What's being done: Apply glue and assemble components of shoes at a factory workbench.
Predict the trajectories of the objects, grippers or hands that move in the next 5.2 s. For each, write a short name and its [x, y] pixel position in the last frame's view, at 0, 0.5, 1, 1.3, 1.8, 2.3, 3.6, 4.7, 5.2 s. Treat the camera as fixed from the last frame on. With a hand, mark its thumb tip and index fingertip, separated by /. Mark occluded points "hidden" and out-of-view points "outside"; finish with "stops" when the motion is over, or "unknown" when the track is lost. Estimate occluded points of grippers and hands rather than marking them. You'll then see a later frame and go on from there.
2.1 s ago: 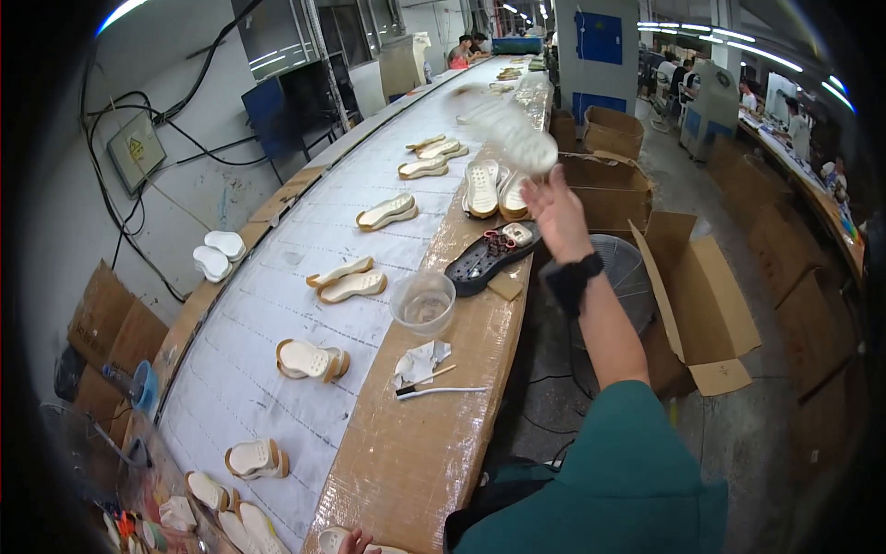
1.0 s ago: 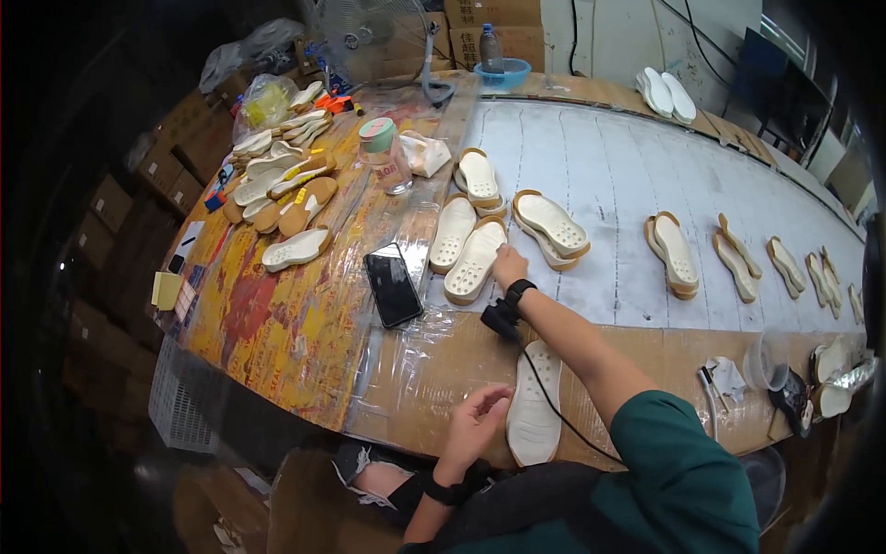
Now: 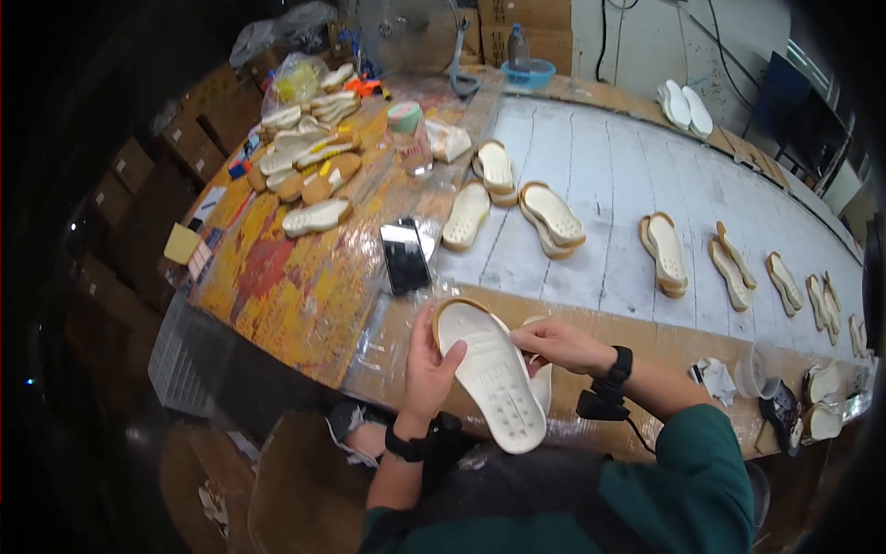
white shoe sole with tan rim: [490, 374] [522, 430] [542, 389] [520, 394] [517, 439] [524, 465] [808, 370] hidden hidden
pair of white and tan soles: [552, 219] [552, 219] [552, 219] [552, 219] [552, 219] [552, 219] [552, 219] [502, 235] [500, 302]
thin blue-tipped applicator pen: hidden [597, 359] [598, 390] [598, 407] [603, 443] [577, 443] hidden hidden hidden
left hand: [453, 338]/[433, 303] [479, 382]/[490, 354] [500, 331]/[504, 307] [491, 372]/[482, 344] [494, 394]/[488, 366] [501, 397]/[497, 369] [545, 384]/[542, 355] [469, 331]/[463, 315] [492, 357]/[468, 314]
right hand: [512, 342]/[515, 354] [539, 361]/[524, 361] [553, 428]/[530, 453] [569, 399]/[569, 377] [577, 433]/[568, 403] [544, 454]/[538, 437] [801, 430]/[801, 417] [508, 247]/[502, 247] [527, 328]/[514, 310]

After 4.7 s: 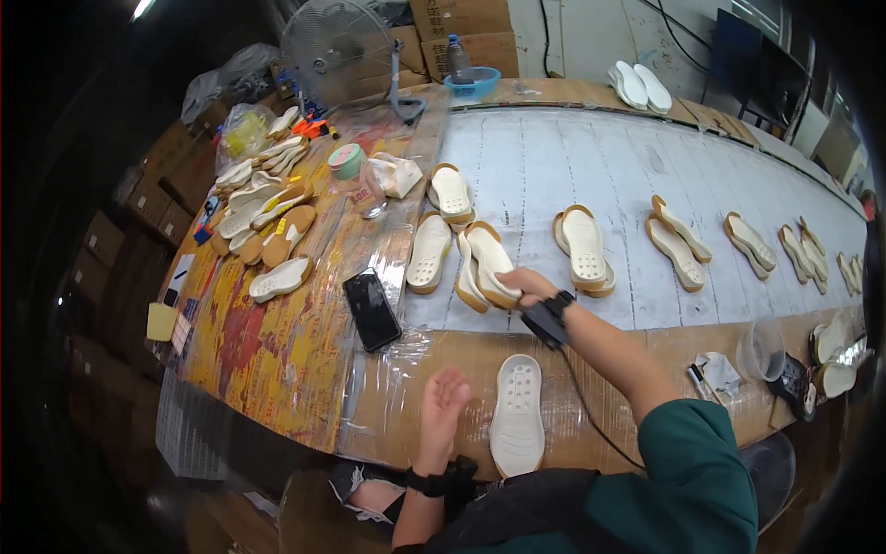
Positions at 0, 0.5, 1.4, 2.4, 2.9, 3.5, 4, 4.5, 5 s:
pair of white and tan soles: [486, 266] [495, 355] [470, 425] [462, 415] [443, 390] [531, 410] [566, 428] stops
pair of white and tan soles: [450, 194] [450, 194] [450, 194] [450, 194] [450, 194] [450, 194] [458, 193] [465, 206] [487, 393]
thin blue-tipped applicator pen: hidden hidden [580, 382] [571, 398] [570, 439] hidden hidden hidden [594, 406]
left hand: [466, 390]/[456, 371] [495, 429]/[459, 382] [478, 475]/[484, 454] [469, 459]/[488, 432] [452, 429]/[467, 401] [518, 468]/[519, 448] [461, 410]/[465, 392] [460, 391]/[461, 372] [414, 385]/[392, 350]
right hand: [495, 278]/[489, 278] [531, 388]/[512, 366] [533, 387]/[513, 369] [531, 407]/[502, 351] [535, 461]/[518, 396] [562, 450]/[556, 412] [465, 205]/[481, 205] [484, 215]/[476, 221] [554, 415]/[526, 381]

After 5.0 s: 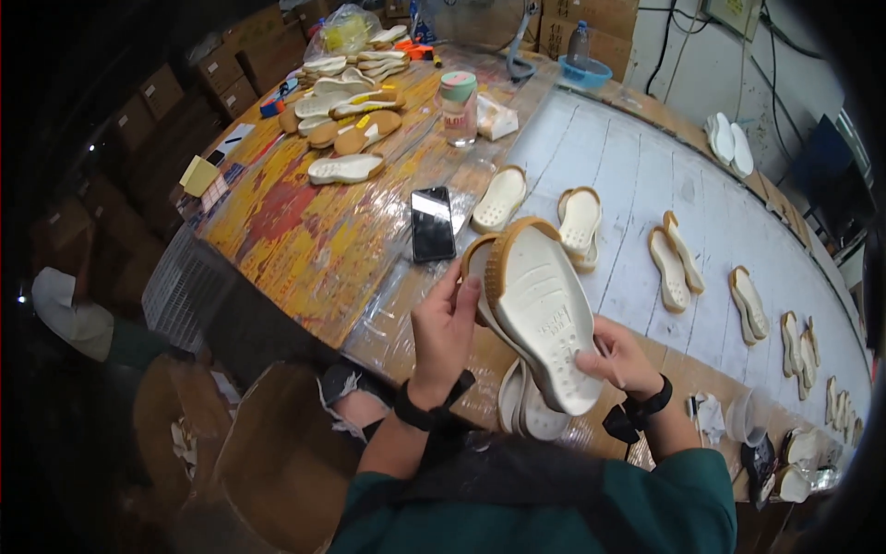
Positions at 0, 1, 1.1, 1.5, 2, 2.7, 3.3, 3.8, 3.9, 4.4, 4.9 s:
white shoe sole with tan rim: [511, 402] hidden hidden hidden hidden hidden hidden [491, 371] [469, 350] hidden hidden
pair of white and tan soles: [543, 415] [543, 415] [543, 415] [543, 415] [543, 415] [543, 415] [549, 376] [484, 357] [463, 341] [402, 240] [348, 146]
pair of white and tan soles: [533, 313] [515, 360] [510, 369] [523, 414] [508, 421] [494, 356] [536, 365] [436, 363] [418, 341] [364, 222] [330, 132]
pair of white and tan soles: [579, 226] [579, 226] [579, 226] [579, 226] [579, 226] [579, 226] [579, 226] [579, 226] [579, 226] [579, 226] [527, 204]
thin blue-tipped applicator pen: [609, 363] [623, 404] [634, 373] [654, 340] [683, 357] [605, 416] hidden hidden hidden hidden hidden
left hand: [476, 282]/[461, 250] [509, 368]/[464, 313] [511, 374]/[464, 316] [512, 403]/[489, 339] [496, 413]/[492, 351] [464, 333]/[490, 316] [529, 352]/[538, 350] [416, 373]/[446, 362] [372, 334]/[402, 318] [374, 318]/[377, 309] [484, 217]/[480, 223]
right hand: [577, 356]/[558, 323] [579, 380]/[579, 328] [591, 357]/[591, 308] [601, 341]/[581, 308] [621, 371]/[588, 326] [584, 413]/[560, 353] [577, 408]/[567, 373] [487, 372]/[462, 366] [461, 350]/[428, 349] [482, 169]/[480, 168] [522, 209]/[537, 208]

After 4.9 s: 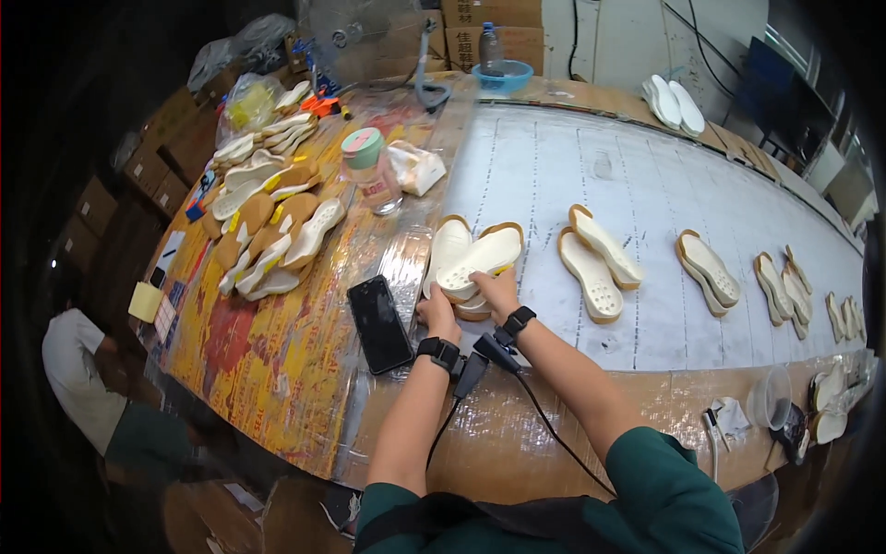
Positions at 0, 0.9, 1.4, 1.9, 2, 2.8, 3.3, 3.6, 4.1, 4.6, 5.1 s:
white shoe sole with tan rim: [446, 253] [492, 448] [487, 506] [497, 507] [497, 510] [467, 517] [467, 506] [471, 493] [516, 506] [508, 492] [538, 489]
pair of white and tan soles: [482, 263] [537, 427] [538, 482] [543, 486] [546, 488] [587, 469] [585, 462] [544, 513] [590, 537] [586, 532] [539, 509]
thin blue-tipped applicator pen: hidden [590, 468] [614, 518] [613, 527] [620, 525] [654, 519] [673, 515] [622, 547] [679, 489] [684, 507] [621, 528]
left hand: [441, 282]/[438, 287] [482, 455]/[506, 435] [483, 509]/[506, 483] [506, 524]/[524, 488] [505, 529]/[521, 487] [492, 553]/[484, 488] [504, 535]/[487, 489] outside/[526, 498] outside/[558, 515] outside/[555, 506] [508, 505]/[522, 469]
right hand: [478, 265]/[495, 256] [558, 479]/[572, 421] [585, 512]/[596, 473] [580, 527]/[590, 489] [587, 527]/[599, 485] [651, 493]/[639, 454] [641, 505]/[643, 457] [593, 536]/[593, 503] [638, 508]/[625, 487] [652, 489]/[649, 471] [598, 524]/[610, 481]

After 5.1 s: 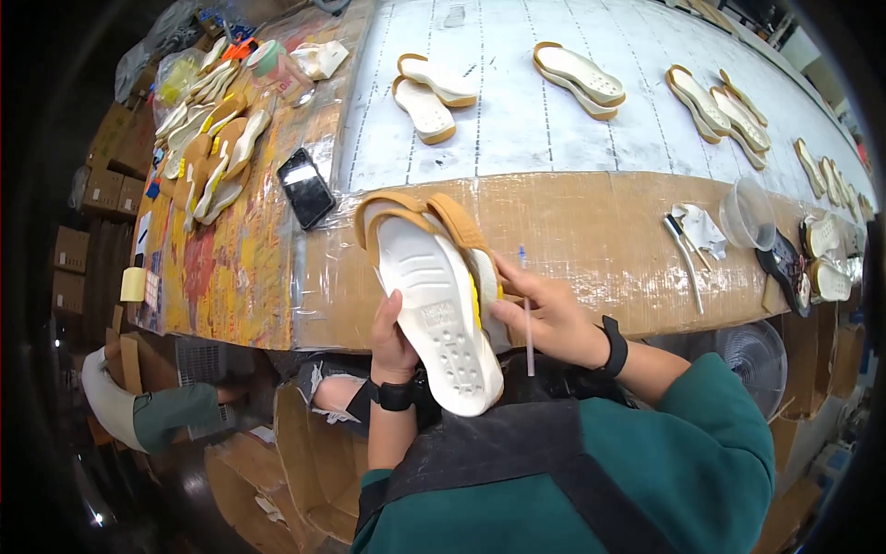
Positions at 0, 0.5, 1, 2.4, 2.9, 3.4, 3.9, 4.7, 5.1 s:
white shoe sole with tan rim: [436, 284] [454, 307] [453, 281] [215, 177] [179, 181] hidden hidden hidden hidden
pair of white and tan soles: [443, 307] [449, 311] [441, 275] [250, 160] [200, 143] stops
pair of white and tan soles: [432, 97] [432, 97] [432, 97] [432, 97] [432, 97] [307, 97] [243, 156] [384, 280] [388, 281]
thin blue-tipped applicator pen: [527, 313] [532, 298] [538, 282] hidden [440, 89] hidden hidden [518, 296] [508, 303]
left hand: [399, 298]/[420, 268] [400, 294]/[432, 268] [385, 274]/[416, 248] [348, 344]/[343, 333] [376, 313]/[370, 306] [374, 309]/[374, 301] [365, 299]/[367, 288] [365, 256]/[368, 252] [405, 280]/[374, 257]
right hand: [495, 306]/[491, 249] [497, 276]/[472, 254] [494, 302]/[487, 227] [217, 152]/[207, 164] [418, 89]/[427, 88] [370, 134]/[387, 113] [391, 164]/[385, 165] [489, 303]/[479, 265] [484, 311]/[473, 261]

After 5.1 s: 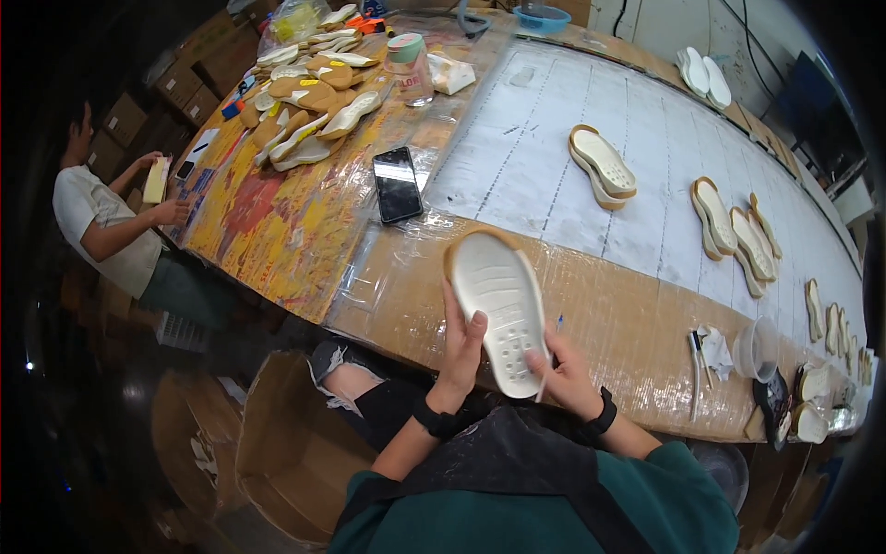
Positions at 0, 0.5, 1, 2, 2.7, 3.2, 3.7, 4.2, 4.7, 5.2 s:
pair of white and tan soles: [496, 312] [521, 350] [512, 362] [539, 329] [555, 304] [517, 337] [529, 339] [515, 337] [541, 347] [541, 347]
pair of white and tan soles: [602, 165] [602, 165] [602, 165] [602, 165] [602, 165] [602, 165] [602, 165] [570, 153] [579, 219] [590, 303]
black smartphone: [397, 184] [397, 184] [397, 184] [397, 184] [397, 184] [490, 192] [449, 159] [440, 148] stops
thin blue-tipped applicator pen: [548, 360] [603, 296] [613, 288] hidden hidden [536, 225] hidden hidden hidden [631, 335]
left hand: [479, 310]/[451, 279] [495, 341]/[464, 290] [497, 350]/[475, 300] [491, 322]/[508, 303] [542, 319]/[492, 272] [508, 342]/[485, 311] [516, 349]/[496, 319] [497, 345]/[465, 319] [555, 311]/[511, 248] [512, 293]/[522, 254]
right hand: [527, 359]/[533, 317] [555, 290]/[545, 267] [564, 280]/[549, 277] [581, 329]/[557, 289] [586, 346]/[566, 302] [522, 231]/[520, 189] [455, 167]/[440, 156] [576, 171]/[593, 165] [595, 268]/[569, 248] [599, 345]/[622, 258]

